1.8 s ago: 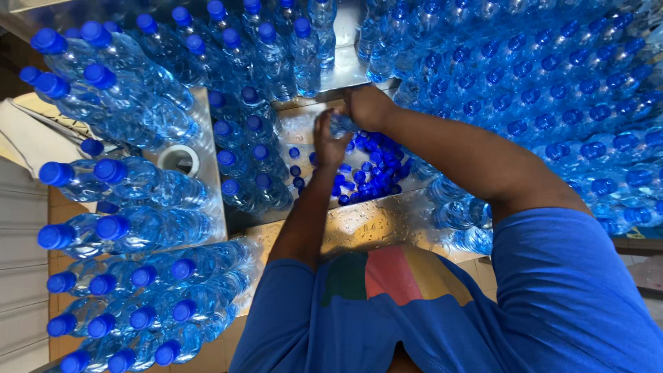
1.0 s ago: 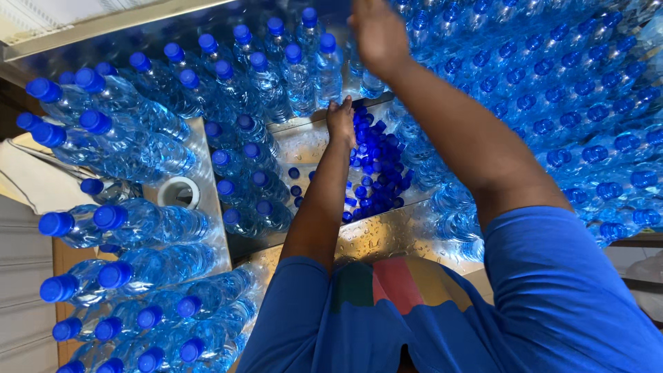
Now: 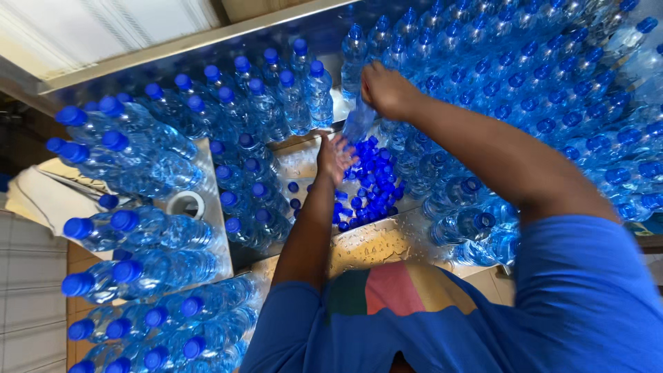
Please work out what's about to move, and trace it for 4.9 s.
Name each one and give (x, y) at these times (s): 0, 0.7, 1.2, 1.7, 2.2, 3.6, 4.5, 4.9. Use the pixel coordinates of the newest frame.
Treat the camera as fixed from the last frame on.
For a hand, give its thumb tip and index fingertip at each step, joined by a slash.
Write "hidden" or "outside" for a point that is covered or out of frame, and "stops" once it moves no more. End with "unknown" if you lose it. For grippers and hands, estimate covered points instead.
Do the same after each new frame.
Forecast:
clear water bottle with blue cap: (362, 116) (366, 154) (389, 180) (380, 189) (350, 169) (281, 148) stops
left hand: (320, 132)/(337, 136) (301, 170)/(310, 153) (346, 202)/(342, 194) (327, 197)/(331, 201) (295, 195)/(302, 195) (332, 221)/(320, 215) (349, 207)/(343, 187) (329, 206)/(330, 193)
right hand: (367, 96)/(366, 89) (450, 118)/(429, 94) (441, 136)/(429, 144) (422, 156)/(428, 145) (429, 121)/(432, 134) (293, 184)/(290, 181) (355, 35)/(356, 28) (351, 54)/(347, 37)

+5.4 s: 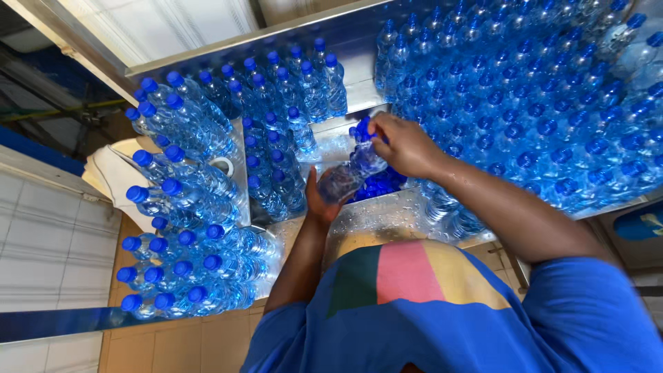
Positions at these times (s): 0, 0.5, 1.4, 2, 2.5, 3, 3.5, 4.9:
clear water bottle with blue cap: (350, 173) (370, 178) (327, 174) (313, 139) (308, 155) (295, 153) stops
clear water bottle with blue cap: hidden hidden hidden hidden hidden hidden (449, 181) (336, 171)
left hand: (311, 164)/(336, 167) (339, 190)/(330, 176) (277, 184)/(286, 189) (339, 199)/(320, 184) (349, 207)/(336, 208) (370, 198)/(365, 178) (380, 190)/(383, 176) (301, 182)/(303, 172)
right hand: (373, 140)/(371, 130) (397, 124)/(388, 126) (359, 123)/(381, 133) (315, 132)/(311, 122) (313, 152)/(319, 136) (353, 192)/(354, 187) (443, 164)/(460, 158) (382, 136)/(367, 135)

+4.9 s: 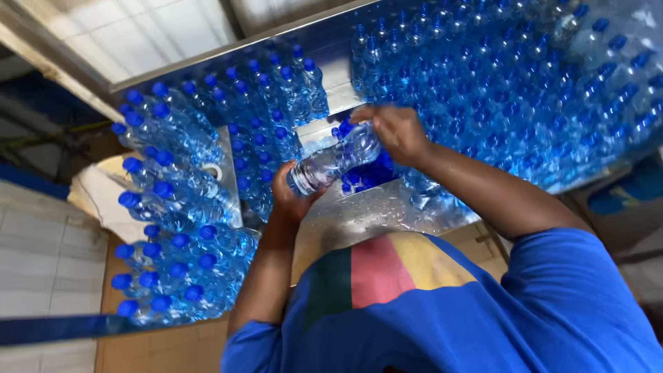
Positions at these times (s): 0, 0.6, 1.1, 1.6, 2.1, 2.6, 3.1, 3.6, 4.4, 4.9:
clear water bottle with blue cap: (334, 161) (348, 143) (359, 147) (354, 157) (340, 161) (334, 167) (305, 170) stops
clear water bottle with blue cap: hidden hidden hidden hidden hidden hidden hidden hidden (434, 189) (382, 199)
left hand: (302, 168)/(303, 160) (310, 169)/(312, 162) (338, 178)/(327, 161) (315, 168)/(323, 175) (300, 176)/(304, 182) (333, 197)/(314, 180) (334, 209)/(327, 196) (331, 201)/(317, 189) (352, 196)/(354, 192) (334, 192)/(356, 199)
right hand: (376, 118)/(362, 118) (379, 92)/(357, 78) (378, 77)/(367, 96) (378, 119)/(378, 100) (367, 126)/(365, 126) (354, 121)/(363, 130) (303, 157)/(303, 145) (347, 191)/(346, 188) (439, 171)/(442, 167) (392, 180)/(397, 169)

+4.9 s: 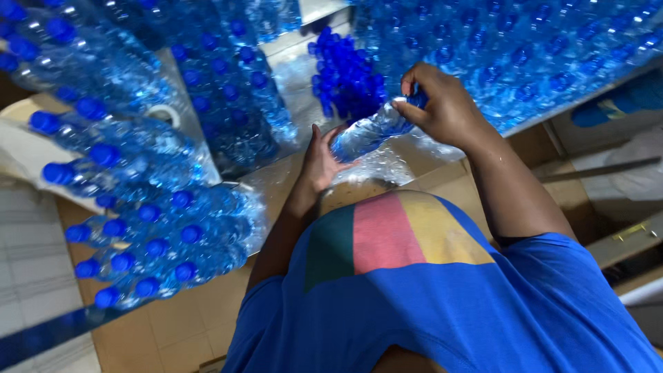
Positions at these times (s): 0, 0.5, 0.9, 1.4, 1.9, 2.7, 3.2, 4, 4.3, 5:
clear water bottle with blue cap: (375, 128) (338, 139) (314, 126) (318, 130) (319, 114) (277, 125) (287, 130) stops
clear water bottle with blue cap: hidden hidden hidden hidden hidden hidden hidden (432, 90) (386, 121) (344, 104)
left hand: (316, 124)/(341, 130) (286, 132)/(302, 131) (269, 134)/(278, 136) (270, 135)/(274, 139) (319, 137)/(287, 116) (317, 155)/(316, 151) (316, 140)/(308, 131) (343, 115)/(344, 112) (329, 114)/(345, 114) (275, 109)/(310, 116)
right hand: (396, 108)/(403, 93) (375, 92)/(382, 106) (359, 81)/(352, 63) (353, 97)/(362, 93) (345, 77)/(352, 93) (259, 123)/(260, 104) (329, 126)/(332, 127) (434, 68)/(441, 60) (414, 94)/(420, 92) (401, 58)/(384, 42)

